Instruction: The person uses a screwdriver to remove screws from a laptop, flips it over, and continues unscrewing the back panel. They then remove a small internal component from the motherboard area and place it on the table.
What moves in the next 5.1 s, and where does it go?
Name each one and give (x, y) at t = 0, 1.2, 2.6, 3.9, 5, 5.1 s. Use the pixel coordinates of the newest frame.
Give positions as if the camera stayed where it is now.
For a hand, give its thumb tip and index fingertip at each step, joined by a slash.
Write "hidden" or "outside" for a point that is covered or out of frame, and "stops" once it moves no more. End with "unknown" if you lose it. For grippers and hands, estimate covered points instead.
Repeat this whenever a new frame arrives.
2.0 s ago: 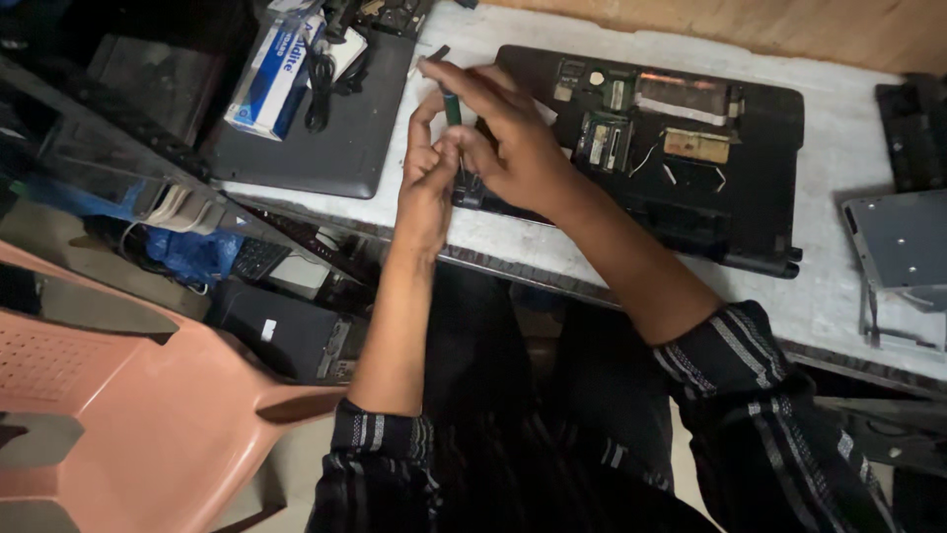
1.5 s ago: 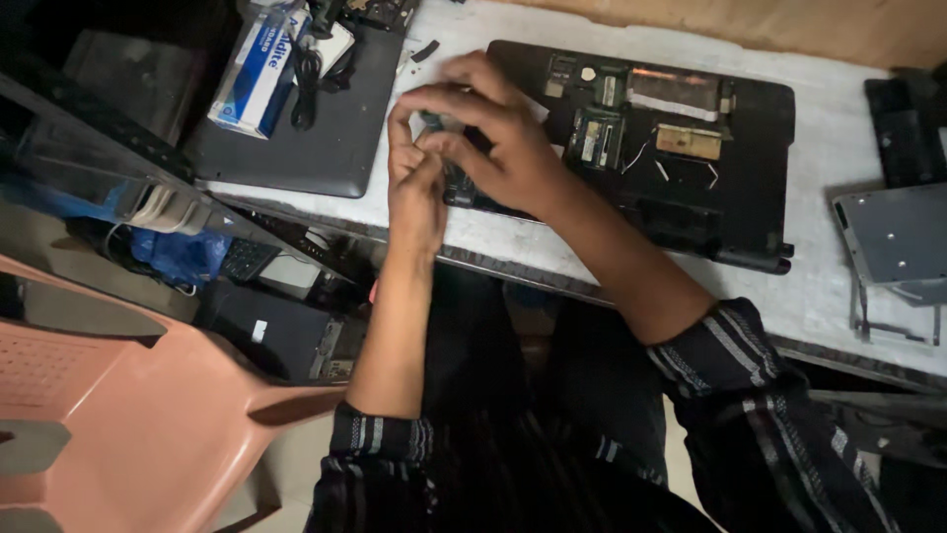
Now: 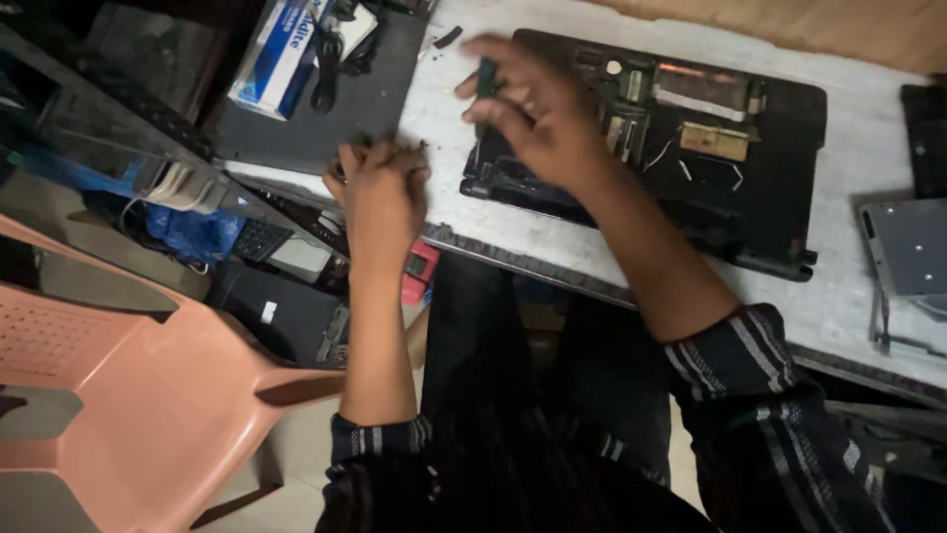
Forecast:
green-handled screwdriver: (484, 92) (519, 74) (507, 92) (495, 96) (485, 106) (495, 102)
left hand: (419, 176)/(422, 162) (459, 137)/(472, 150) (465, 129)/(492, 139) (492, 117)/(490, 83) (484, 125)/(477, 77) (485, 119)/(479, 73)
right hand: (476, 100)/(470, 45) (521, 61)/outside (490, 101)/(503, 33) (501, 100)/(482, 45) (489, 109)/(464, 70) (481, 112)/(471, 79)

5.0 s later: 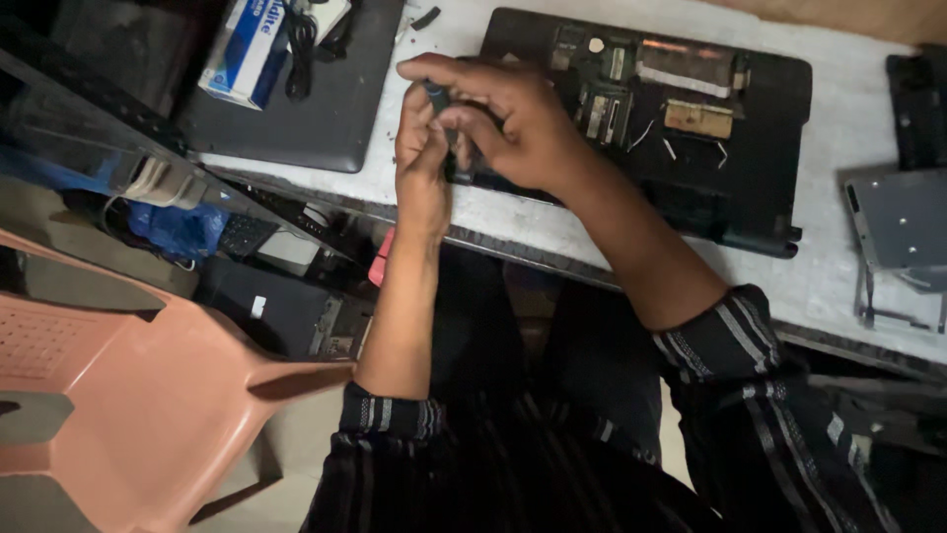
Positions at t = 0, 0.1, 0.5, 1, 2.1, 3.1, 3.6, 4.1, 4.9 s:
green-handled screwdriver: (441, 107) (451, 103) (452, 93) (455, 95) (459, 101) hidden hidden hidden (812, 189)
black laptop with exposed internals: (636, 123) (636, 123) (636, 123) (636, 123) (636, 123) (671, 157) (660, 167) (642, 163) (595, 153)
left hand: (445, 125)/(436, 75) (444, 119)/(437, 70) (452, 121)/(440, 67) (452, 129)/(428, 67) (380, 165)/(379, 149) (721, 255)/(750, 252) (723, 278)/(744, 270) (731, 277)/(762, 243) (707, 267)/(727, 225)
right hand: (441, 112)/(411, 72) (432, 116)/(416, 83) (433, 112)/(423, 58) (427, 106)/(414, 73) (444, 102)/(429, 64) unknown

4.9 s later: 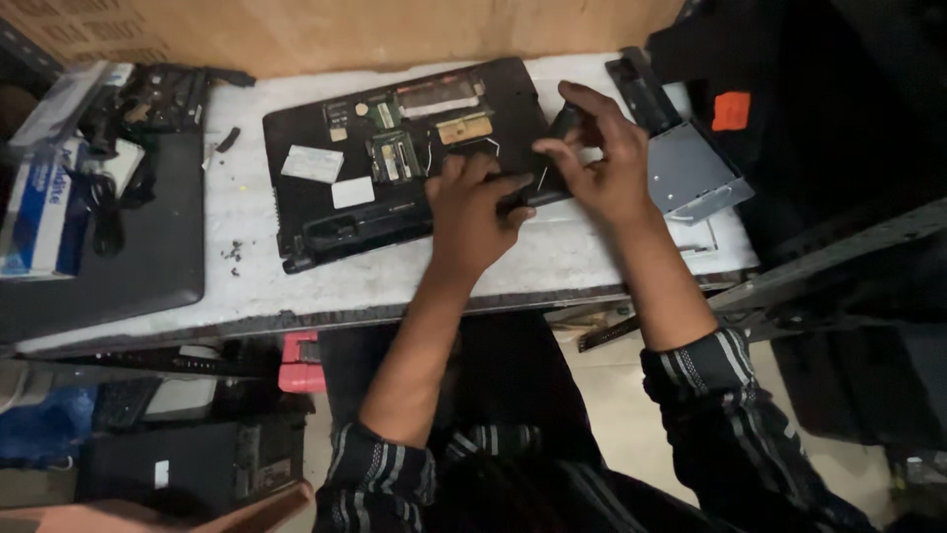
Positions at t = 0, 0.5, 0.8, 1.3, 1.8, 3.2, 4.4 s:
green-handled screwdriver: (559, 133) (547, 137) (558, 136) (553, 138) (545, 140) (599, 118) (664, 133)
black laptop with exposed internals: (414, 163) (410, 163) (410, 163) (410, 163) (410, 163) (410, 163) (415, 188)
left hand: (532, 219)/(529, 182) (530, 156)/(536, 117) (547, 155)/(558, 120) (534, 147)/(538, 111) (537, 148)/(540, 105) (197, 266)/(198, 252) (537, 202)/(554, 194)
right hand: (538, 144)/(569, 88) (543, 145)/(555, 108) (546, 140)/(563, 96) (544, 140)/(557, 100) (543, 150)/(557, 111) (599, 118)/(619, 80) (672, 112)/(700, 82)

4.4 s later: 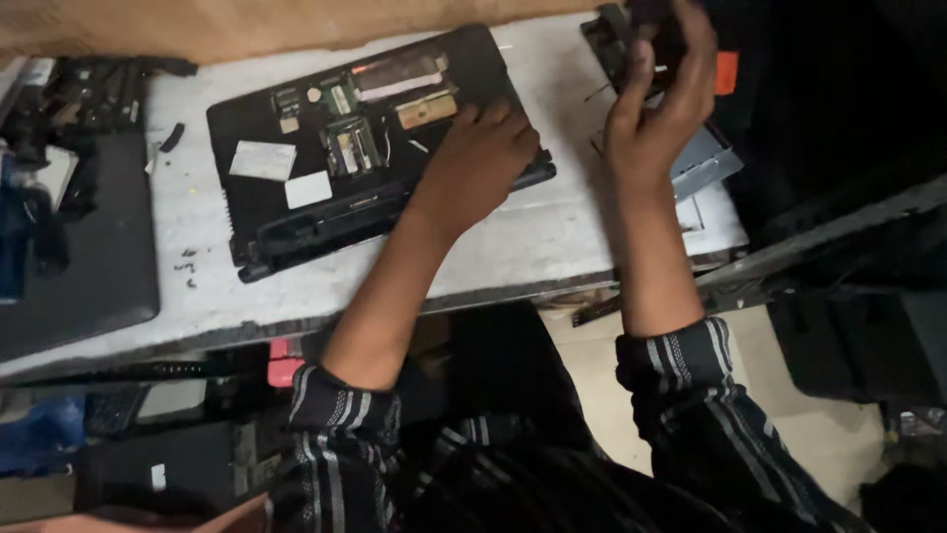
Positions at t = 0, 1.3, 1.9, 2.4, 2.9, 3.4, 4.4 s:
green-handled screwdriver: (639, 67) (608, 99) (615, 96) (656, 94) (585, 125) (576, 122) (569, 123)
black laptop with exposed internals: (376, 151) (380, 171) stops
left hand: (508, 159)/(527, 148) (534, 180)/(539, 171) (544, 180)/(561, 154) (532, 174)/(553, 149) (524, 170)/(548, 145) stops
right hand: (647, 41)/(677, 2) (617, 78)/(656, 22) (627, 74)/(669, 28) (671, 66)/(726, 20) (584, 105)/(607, 57) (572, 108)/(584, 65) (551, 120)/(574, 62)

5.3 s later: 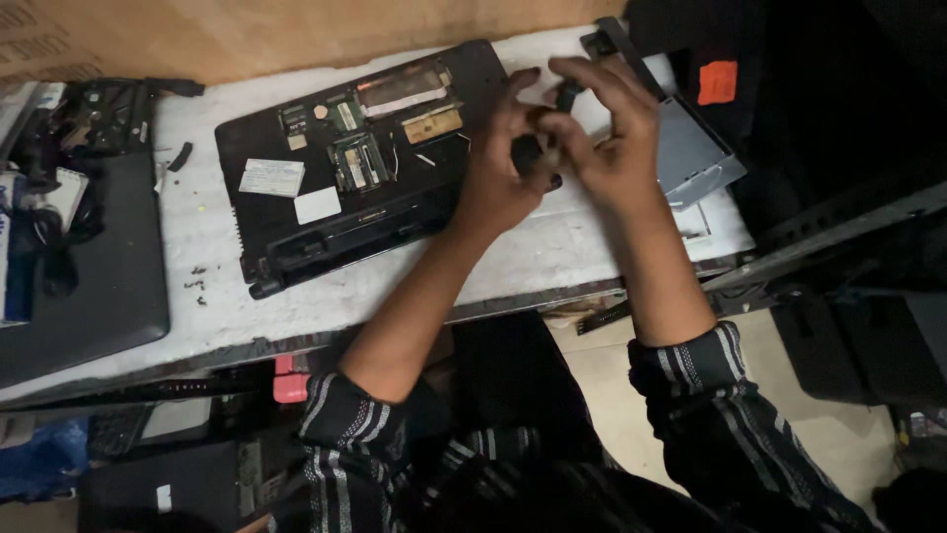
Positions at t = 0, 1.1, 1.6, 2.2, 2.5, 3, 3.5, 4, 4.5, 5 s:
green-handled screwdriver: (559, 113) (555, 120) (587, 100) (600, 91) (619, 86) (638, 85) (646, 98) (607, 116) (603, 115) (627, 107)
left hand: (547, 147)/(531, 82) (557, 150)/(525, 72) (179, 274)/(175, 268) (181, 274)/(166, 271) (423, 194)/(425, 188) (561, 169)/(567, 157) (550, 175)/(566, 165) (540, 170)/(560, 154) (547, 171)/(558, 155) (555, 180)/(555, 169)
right hand: (553, 113)/(560, 54) (557, 124)/(559, 78) (598, 83)/(595, 55) (612, 67)/(609, 38) (626, 80)/(624, 42) (645, 76)/(648, 47) (649, 78)/(658, 45) (620, 82)/(635, 52) (618, 79)/(629, 57) (649, 68)/(672, 37)

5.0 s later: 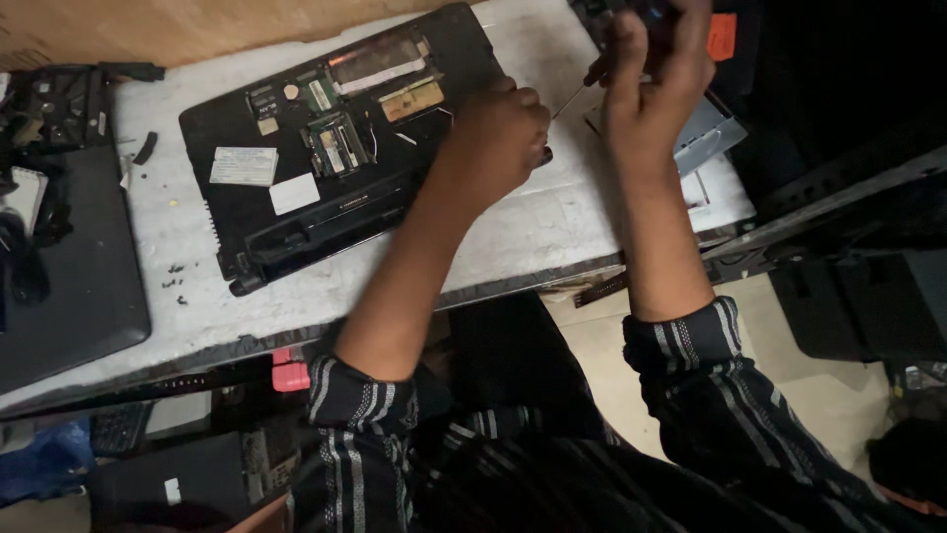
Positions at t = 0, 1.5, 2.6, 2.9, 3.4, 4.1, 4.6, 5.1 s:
green-handled screwdriver: (607, 62) (580, 119) (573, 79) (570, 80) (554, 83) (546, 84) (556, 81) (557, 82)
left hand: (537, 146)/(537, 135) (511, 124)/(516, 118) (523, 145)/(532, 140) (525, 145)/(533, 140) (524, 144)/(532, 138) (555, 113)/(527, 52) (550, 106)/(527, 30) (557, 115)/(517, 30)
right hand: (628, 17)/outside (546, 141)/(540, 124) (573, 57)/(603, 17) (558, 58)/(587, 21) (548, 81)/(547, 37) (543, 81)/(544, 37) (550, 81)/(554, 16) (538, 90)/(553, 36)

